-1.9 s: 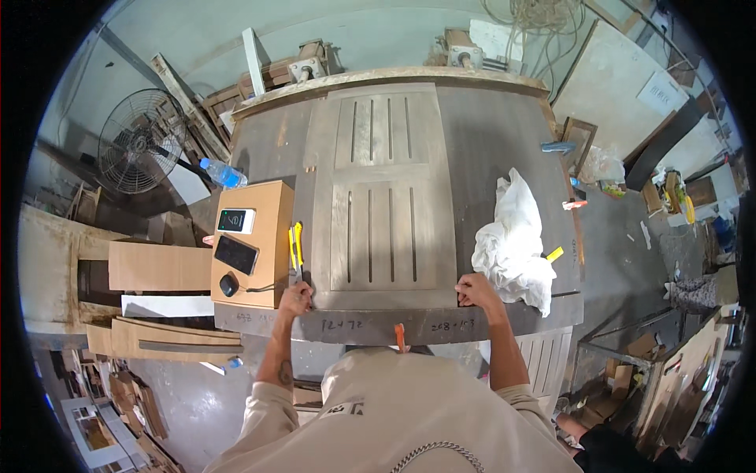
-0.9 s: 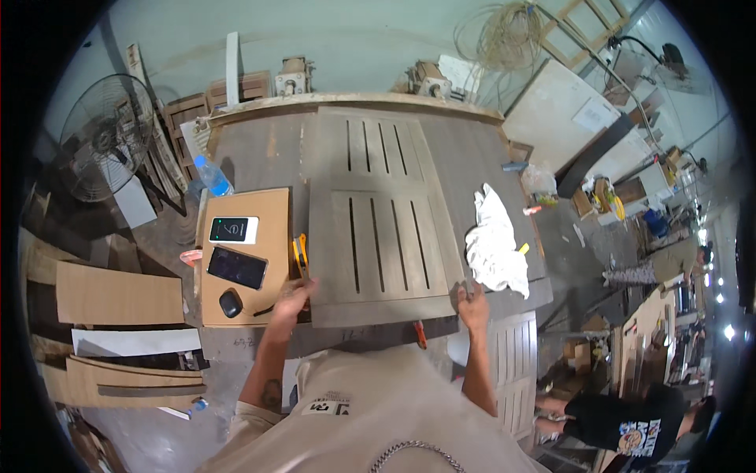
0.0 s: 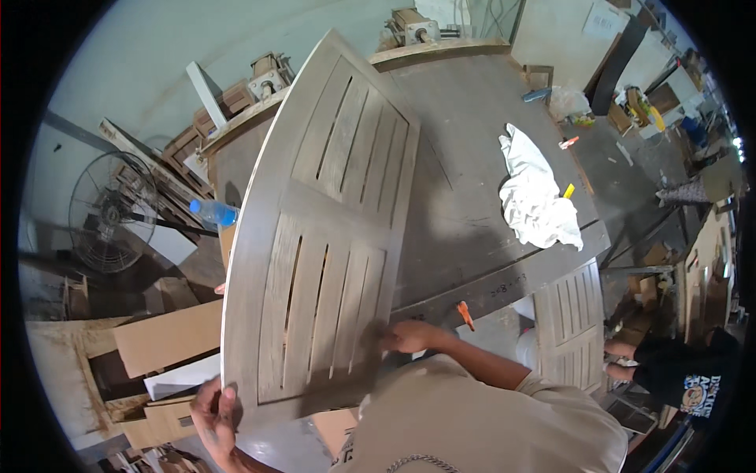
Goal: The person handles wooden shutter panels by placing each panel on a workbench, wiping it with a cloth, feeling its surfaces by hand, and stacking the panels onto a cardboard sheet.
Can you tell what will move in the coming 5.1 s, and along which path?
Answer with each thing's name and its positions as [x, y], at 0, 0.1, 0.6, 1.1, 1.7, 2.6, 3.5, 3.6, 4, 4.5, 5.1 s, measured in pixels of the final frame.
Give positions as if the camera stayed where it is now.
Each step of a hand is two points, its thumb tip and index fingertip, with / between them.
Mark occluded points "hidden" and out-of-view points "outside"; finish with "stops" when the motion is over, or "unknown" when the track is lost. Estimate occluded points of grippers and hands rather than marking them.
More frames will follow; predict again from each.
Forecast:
slotted wooden shutter panel: [331, 225] [330, 221] [333, 248] [336, 251] [345, 252] [461, 175] [504, 172] [502, 183] [537, 167] [549, 149] [527, 160]
white cloth: [535, 195] [535, 195] [535, 195] [535, 195] [535, 195] hidden hidden hidden hidden [507, 213] [426, 241]
left hand: [233, 390]/[230, 379] [232, 406]/[228, 394] [255, 435]/[242, 425] [261, 448]/[254, 445] [282, 457]/[258, 444] [501, 241]/[483, 252] [462, 244]/[471, 254] [465, 250]/[472, 255] [497, 279]/[497, 265] [532, 261]/[524, 245] [392, 248]/[383, 233]
right hand: [383, 344]/[395, 339] [387, 318]/[391, 317] [401, 179]/[414, 156] [400, 171]/[410, 156] [384, 170]/[388, 157] [495, 167]/[483, 118] [532, 142]/[535, 133] [544, 135]/[550, 126] [591, 133]/[595, 118] [601, 116]/[592, 111] [593, 175]/[586, 162]

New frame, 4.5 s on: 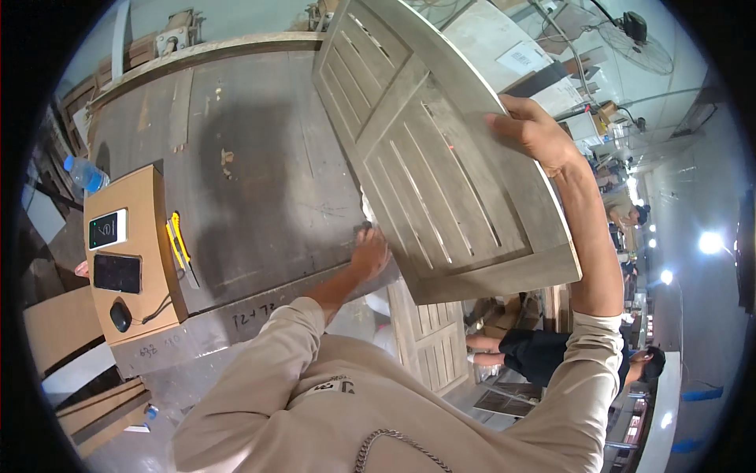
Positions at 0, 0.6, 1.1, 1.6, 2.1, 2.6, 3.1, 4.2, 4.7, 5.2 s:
slotted wooden shutter panel: [425, 142] [400, 149] [370, 137] [377, 125] [384, 115] [383, 119] [379, 117] [389, 125] [380, 123] [389, 128]
white cloth: [367, 207] [281, 224] [274, 217] [290, 185] [303, 166] [305, 157] [303, 151] [275, 188] [291, 158] [281, 179]
left hand: [389, 256]/[382, 240] [246, 229]/[238, 212] [306, 167]/[297, 157] [294, 115]/[290, 120] [324, 115]/[324, 116] [327, 106]/[320, 110] [325, 104]/[319, 107] [324, 154]/[319, 155] [316, 117]/[318, 109] [300, 148]/[305, 145]
right hand: [490, 119]/[480, 116] [467, 171]/[462, 160] [444, 184]/[444, 162] [447, 190]/[450, 165] [459, 196]/[460, 167] [462, 197]/[462, 166] [458, 196]/[462, 169] [463, 195]/[463, 171] [458, 194]/[459, 169] [459, 191]/[460, 167]

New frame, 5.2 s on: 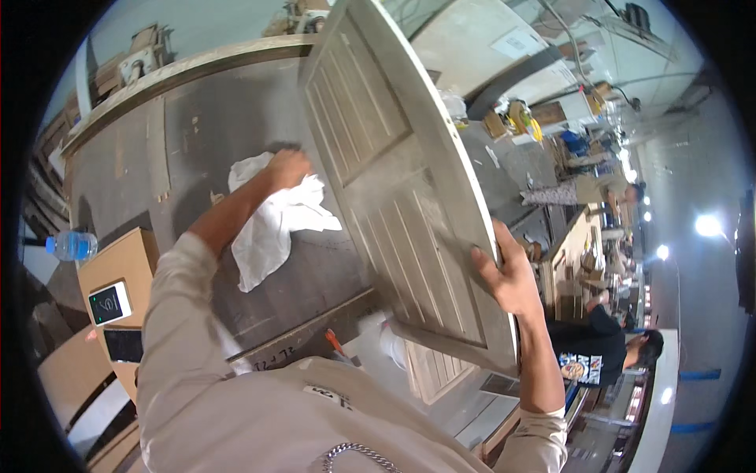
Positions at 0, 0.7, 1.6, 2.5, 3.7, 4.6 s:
slotted wooden shutter panel: [396, 177] [393, 194] [563, 432] outside [314, 459] [316, 445]
left hand: [289, 174]/[295, 169] [353, 232]/[357, 246] [494, 349]/[492, 329] [328, 449]/[314, 437] [327, 421]/[317, 406] [347, 410]/[335, 403]
right hand: [475, 253]/[476, 222] [419, 186]/[432, 179] outside outside [273, 467]/[267, 461] [268, 457]/[267, 444]

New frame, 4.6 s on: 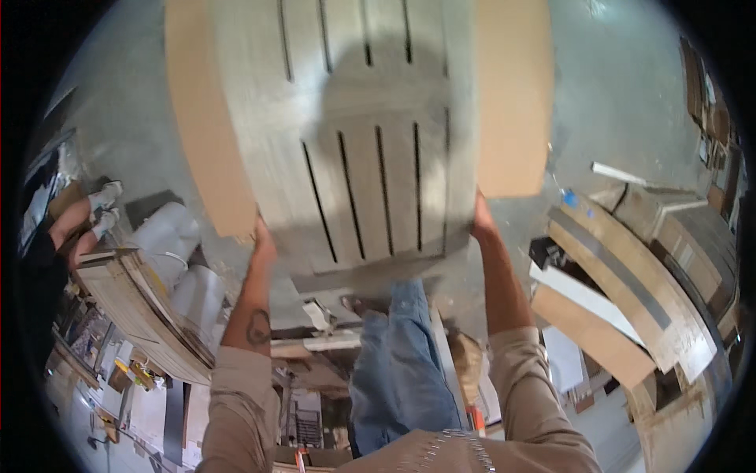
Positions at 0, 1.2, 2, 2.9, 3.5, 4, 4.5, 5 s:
slotted wooden shutter panel: [354, 112] [339, 82] [348, 83] [345, 89] [360, 95] [349, 114] [349, 114] hidden
left hand: [255, 209]/[278, 207] [274, 142]/[277, 154] [270, 139]/[271, 151] [273, 140]/[276, 154] [267, 133]/[275, 146] [286, 224]/[288, 219] [294, 451]/[303, 443] [344, 454]/[354, 467]
right hand: [472, 183]/[452, 180] [244, 4]/outside outside outside [396, 165]/[398, 162] [469, 308]/[468, 313] [365, 230]/[390, 243] [219, 363]/[219, 352]

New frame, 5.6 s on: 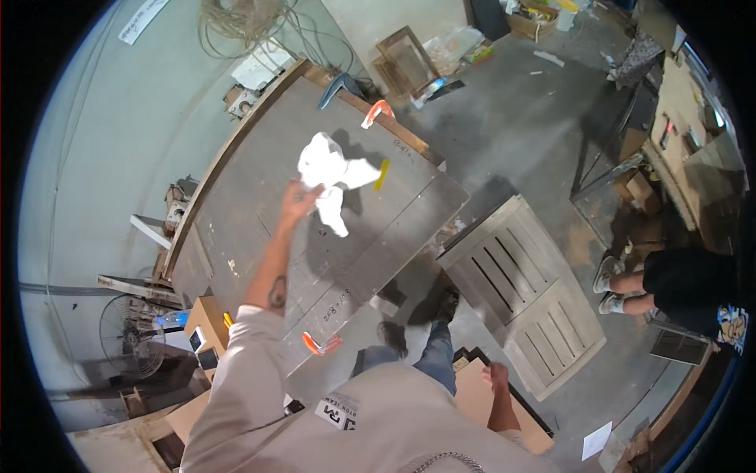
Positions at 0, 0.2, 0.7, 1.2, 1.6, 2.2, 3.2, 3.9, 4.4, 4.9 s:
white cloth: [331, 175] [362, 172] [355, 175] stops
slotted wooden shutter panel: [523, 298] [523, 298] [531, 306] [535, 307] [539, 313] [468, 345] [248, 243] [255, 240] [253, 249] [257, 250]
left hand: [329, 188]/[313, 179] [385, 205]/[366, 179] [395, 265]/[383, 236] [401, 261]/[387, 232] [379, 258]/[370, 237] [333, 198]/[357, 204] [253, 315]/[269, 325] [272, 305]/[256, 299] [270, 316]/[257, 311] [235, 263]/[222, 265]
right hand: [493, 366]/[490, 368] [499, 337]/[491, 342] [491, 319]/[484, 322] [508, 330]/[504, 327] [548, 367]/[551, 364] [522, 450]/[546, 420] [306, 212]/[306, 205] [331, 248]/[332, 220] [327, 262]/[325, 232] [300, 243]/[304, 215]

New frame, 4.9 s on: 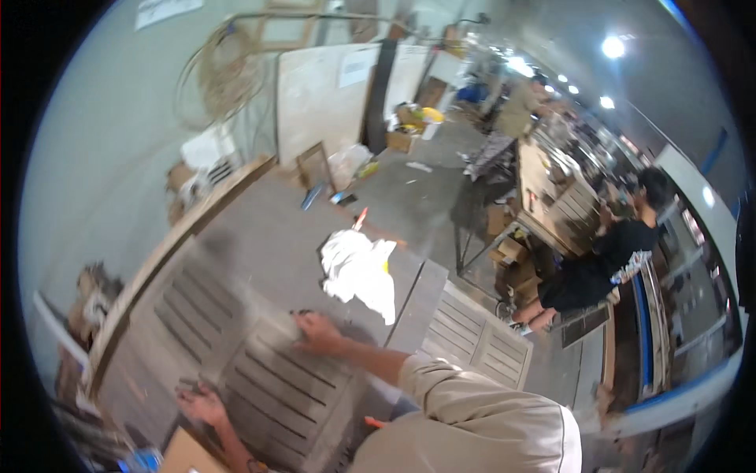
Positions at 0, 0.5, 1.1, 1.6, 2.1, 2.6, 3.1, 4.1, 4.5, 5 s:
slotted wooden shutter panel: [242, 361] [236, 356] [236, 356] [236, 356] [236, 356] [236, 356] [236, 356] [243, 370] [242, 422] outside
left hand: [201, 383]/[180, 386] [180, 367]/[174, 375] [182, 354]/[163, 373] [182, 356]/[163, 372] [181, 356]/[163, 373] [182, 357]/[164, 372] [232, 399]/[208, 408] [268, 456]/[266, 447] outside outside
right hand: [298, 345]/[297, 314] [286, 346]/[283, 321] unknown

